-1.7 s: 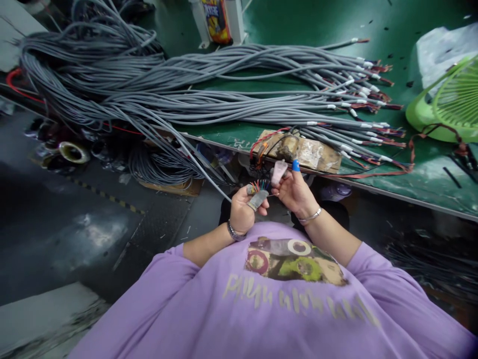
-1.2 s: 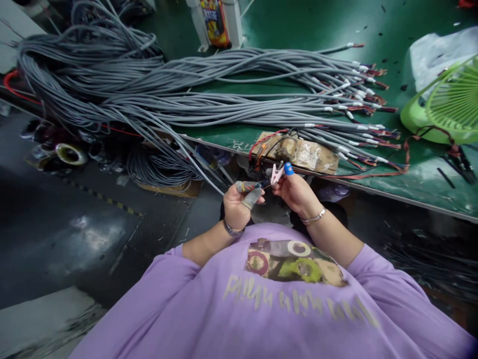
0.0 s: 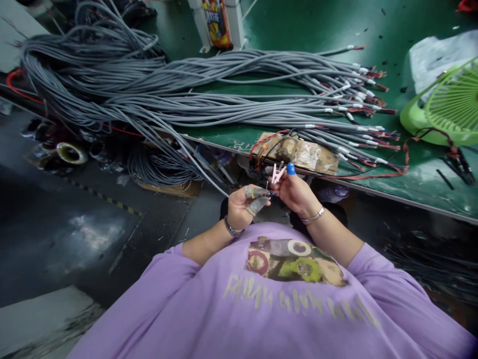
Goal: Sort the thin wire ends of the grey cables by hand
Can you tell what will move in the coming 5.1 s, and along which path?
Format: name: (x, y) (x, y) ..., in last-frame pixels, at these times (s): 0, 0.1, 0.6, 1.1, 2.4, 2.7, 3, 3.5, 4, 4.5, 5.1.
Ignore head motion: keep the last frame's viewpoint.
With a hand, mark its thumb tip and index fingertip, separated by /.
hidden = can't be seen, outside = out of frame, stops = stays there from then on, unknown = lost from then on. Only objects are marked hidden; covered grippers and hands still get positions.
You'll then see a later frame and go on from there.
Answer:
small bunch of grey cables: hidden hidden hidden hidden (246, 75) (261, 134) (232, 178) (200, 193) (209, 195) (194, 209) (210, 198)
left hand: (268, 201)/(265, 194) (269, 198)/(266, 192) (269, 198)/(267, 193) (269, 203)/(267, 192) (233, 91)/(230, 88) (255, 143)/(254, 137) (282, 209)/(289, 205) (251, 196)/(254, 210) (260, 199)/(259, 204) (235, 222)/(235, 232) (249, 216)/(250, 217)
right hand: (288, 161)/(276, 177) (287, 160)/(274, 176) (290, 157)/(274, 173) (299, 178)/(293, 188) (345, 155)/(350, 170) (348, 156)/(350, 170) (344, 159)/(351, 170) (330, 172)/(328, 178) (266, 205)/(262, 202) (289, 200)/(284, 195) (279, 200)/(268, 198)

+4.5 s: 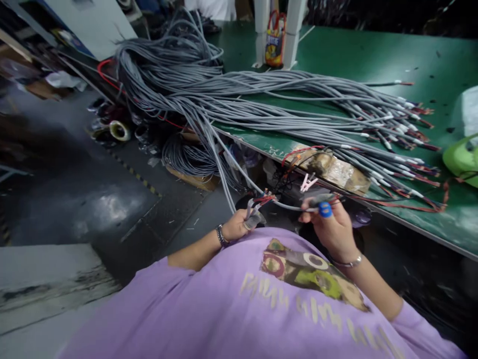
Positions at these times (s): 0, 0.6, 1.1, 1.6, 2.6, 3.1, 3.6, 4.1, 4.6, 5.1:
small bunch of grey cables: (229, 196) (241, 191) (241, 197) (245, 194) (247, 186) (247, 185) (248, 187) (249, 188) (245, 186) (250, 185)
left hand: (260, 217)/(255, 227) (269, 217)/(269, 218) (274, 222)/(276, 217) (286, 217)/(294, 207) (296, 212)/(285, 212) (296, 203)/(287, 207) (296, 207)/(286, 209) (296, 208)/(286, 216) (291, 197)/(285, 205) (297, 202)/(285, 210)
right hand: (320, 206)/(313, 202) (309, 204)/(298, 201) (316, 207)/(301, 214) (303, 213)/(291, 209) (295, 203)/(294, 200) (297, 201)/(300, 204) (294, 199)/(295, 202) (294, 200)/(293, 204) (293, 203)/(297, 207) (307, 202)/(299, 203)

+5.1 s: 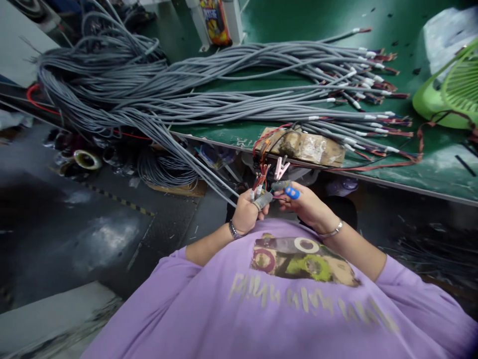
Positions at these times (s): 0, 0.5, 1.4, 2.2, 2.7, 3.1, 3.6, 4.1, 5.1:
small bunch of grey cables: (221, 187) (225, 188) (222, 188) (223, 186) (223, 184) (221, 175) (225, 174) (226, 178) (226, 184)
left hand: (273, 193)/(266, 202) (277, 201)/(268, 209) (272, 196)/(266, 205) (275, 201)/(266, 211) (273, 201)/(264, 209) (274, 191)/(268, 196) (276, 189)/(271, 192) (277, 195)/(271, 199) (280, 191)/(274, 198)
right hand: (283, 190)/(279, 191) (271, 193)/(275, 196) (270, 193)/(274, 194) (278, 186)/(277, 191) (293, 171)/(293, 181) (294, 158)/(283, 174) unknown

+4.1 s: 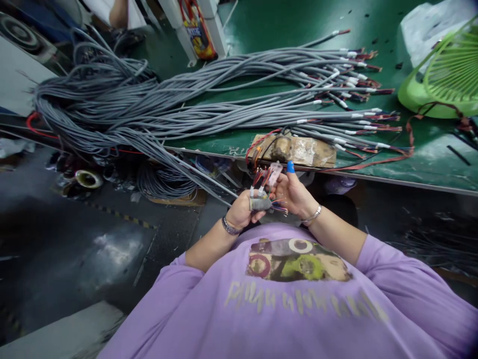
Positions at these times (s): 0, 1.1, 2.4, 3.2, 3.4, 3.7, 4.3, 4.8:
right hand: (288, 158)/(267, 175) (282, 158)/(263, 171) (281, 155)/(269, 171) (281, 161)/(272, 174) (278, 161)/(273, 173) (281, 160)/(274, 173) (278, 160)/(271, 172) (286, 158)/(271, 175)

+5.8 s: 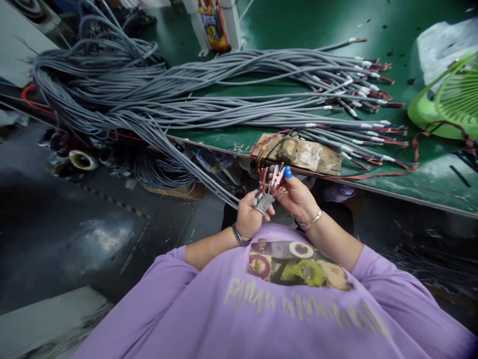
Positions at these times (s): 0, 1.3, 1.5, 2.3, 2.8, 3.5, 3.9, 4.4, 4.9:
left hand: (271, 196)/(271, 201) (275, 207)/(268, 213) (279, 214)/(270, 218) (270, 203)/(269, 212) (264, 198)/(264, 205) (266, 200)/(266, 209) (269, 203)/(268, 211) (264, 199)/(263, 209) (268, 201)/(267, 210)
right hand: (283, 165)/(275, 170) (272, 198)/(273, 199) (266, 202)/(268, 202) (263, 196)/(269, 198) (264, 195)/(267, 197) (262, 193)/(265, 194) (258, 196)/(264, 198) (264, 198)/(269, 200) (266, 194)/(275, 196)

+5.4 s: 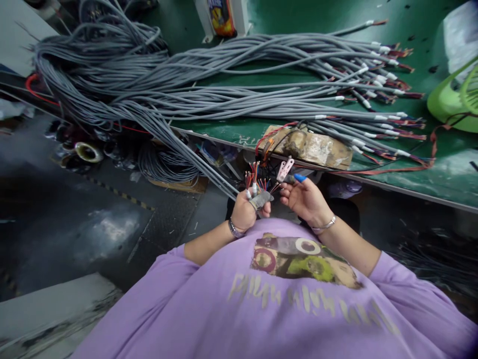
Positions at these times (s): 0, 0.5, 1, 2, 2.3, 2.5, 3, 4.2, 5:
small bunch of grey cables: (220, 183) (222, 175) (227, 179) (227, 181) (227, 182) (227, 182) (225, 183) (228, 184) (232, 186)
left hand: (269, 192)/(268, 199) (277, 189)/(273, 194) (280, 191)/(274, 197) (281, 189)/(276, 197) (282, 190)/(278, 197) (282, 190)/(278, 198) (278, 196)/(273, 205) (281, 192)/(276, 199) (288, 206)/(277, 209)
right hand: (292, 174)/(287, 181) (290, 158)/(279, 169) (294, 153)/(275, 163) (291, 156)/(284, 168) (291, 156)/(280, 164) (292, 156)/(280, 163) (297, 154)/(279, 169) (295, 156)/(281, 166) (276, 196)/(277, 196)

